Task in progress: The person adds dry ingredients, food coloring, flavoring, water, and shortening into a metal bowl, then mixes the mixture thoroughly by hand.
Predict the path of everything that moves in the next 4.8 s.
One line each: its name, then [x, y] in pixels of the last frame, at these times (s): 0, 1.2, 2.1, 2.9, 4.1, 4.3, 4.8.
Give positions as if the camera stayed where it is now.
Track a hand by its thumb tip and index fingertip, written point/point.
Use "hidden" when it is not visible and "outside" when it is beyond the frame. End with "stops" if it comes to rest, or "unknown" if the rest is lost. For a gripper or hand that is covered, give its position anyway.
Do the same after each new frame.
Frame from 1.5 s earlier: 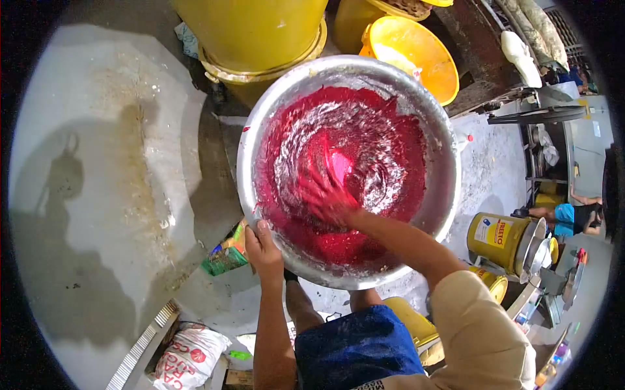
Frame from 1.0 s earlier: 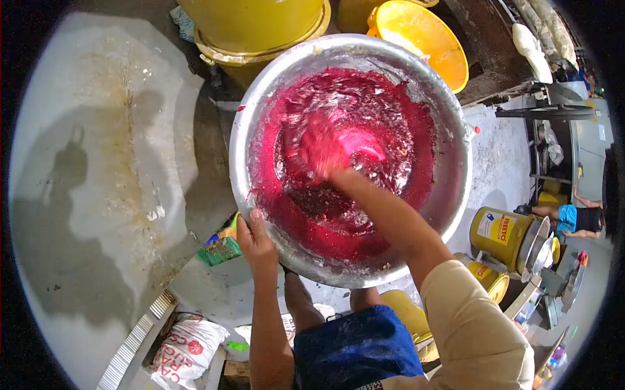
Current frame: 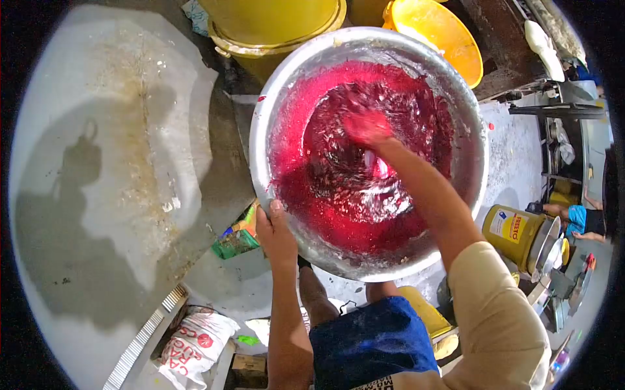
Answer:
large metal mixing bowl with red mixture: [369, 154] [368, 155] [370, 153] [370, 154] [369, 145] [367, 143] [360, 141]
left hand: [271, 202]/[272, 203] [276, 204]/[277, 207] [275, 202]/[277, 201] [277, 202]/[278, 203] [288, 203]/[274, 202] [288, 203]/[274, 205] [281, 205]/[269, 203]
right hand: [340, 132]/[340, 119] [329, 159]/[323, 140] [379, 182]/[381, 151] [372, 196]/[366, 176] [408, 166]/[423, 151] [415, 183]/[420, 173] [371, 181]/[377, 175]

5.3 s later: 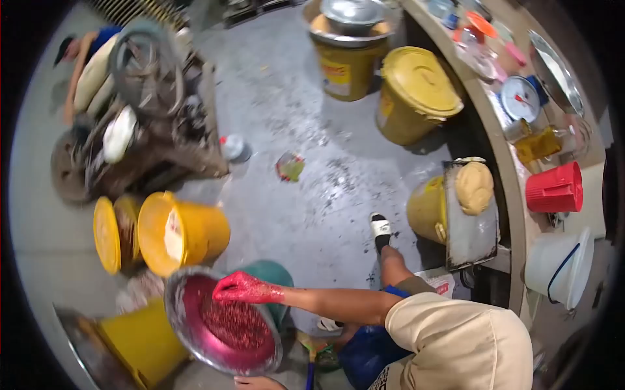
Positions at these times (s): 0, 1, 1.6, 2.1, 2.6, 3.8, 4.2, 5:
large metal mixing bowl with red mixture: [223, 321] [223, 321] [223, 321] [223, 321] [219, 314] [339, 141] [384, 104] [394, 99]
yellow lidded bucket with label: [415, 95] [427, 101] [396, 117] [396, 117] [396, 117] [396, 117] hidden hidden
left hand: [239, 373]/[240, 377] [413, 81]/[409, 81] [407, 122]/[400, 121] [346, 254]/[345, 255] [256, 365]/[257, 357] [334, 211]/[324, 203] [381, 148]/[371, 145] [340, 65]/[335, 65]
right hand: [220, 296]/[215, 296] [461, 92]/[454, 92] [462, 79]/[456, 82] [390, 81]/[380, 99] [225, 328]/[219, 323] [356, 156]/[358, 136] [389, 131]/[389, 119] [371, 100]/[370, 92]

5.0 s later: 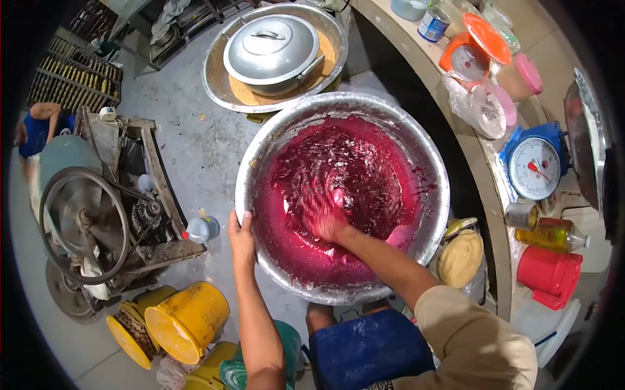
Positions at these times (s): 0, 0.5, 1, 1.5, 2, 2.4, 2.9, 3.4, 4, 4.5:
large metal mixing bowl with red mixture: [342, 198] [331, 198] [317, 198] [333, 190] [342, 194] [343, 197] [335, 216] [304, 215] [301, 203] [269, 199]
left hand: [248, 213]/[243, 205] [248, 220]/[237, 211] [248, 221]/[240, 212] [251, 219]/[239, 211] [253, 224]/[241, 216] [257, 225]/[245, 216] [255, 229]/[243, 220] stops
right hand: [310, 221]/[306, 202] [328, 181]/[333, 171] [351, 182]/[354, 170] [350, 181]/[356, 175] [359, 198]/[357, 179] [311, 201]/[305, 186] [374, 203]/[387, 186] [331, 203]/[341, 198] [288, 204]/[289, 188] [328, 182]/[333, 173]

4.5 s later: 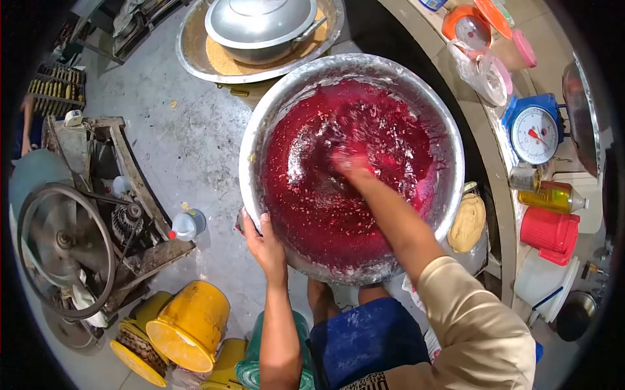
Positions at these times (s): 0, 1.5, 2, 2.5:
large metal mixing bowl with red mixture: [352, 170] [378, 235] [417, 286] [417, 286]
left hand: [265, 215]/[249, 204] [274, 226]/[259, 216] [254, 300]/[256, 305] [245, 301]/[247, 301]
right hand: [331, 153]/[334, 143] [319, 206]/[313, 185] unknown

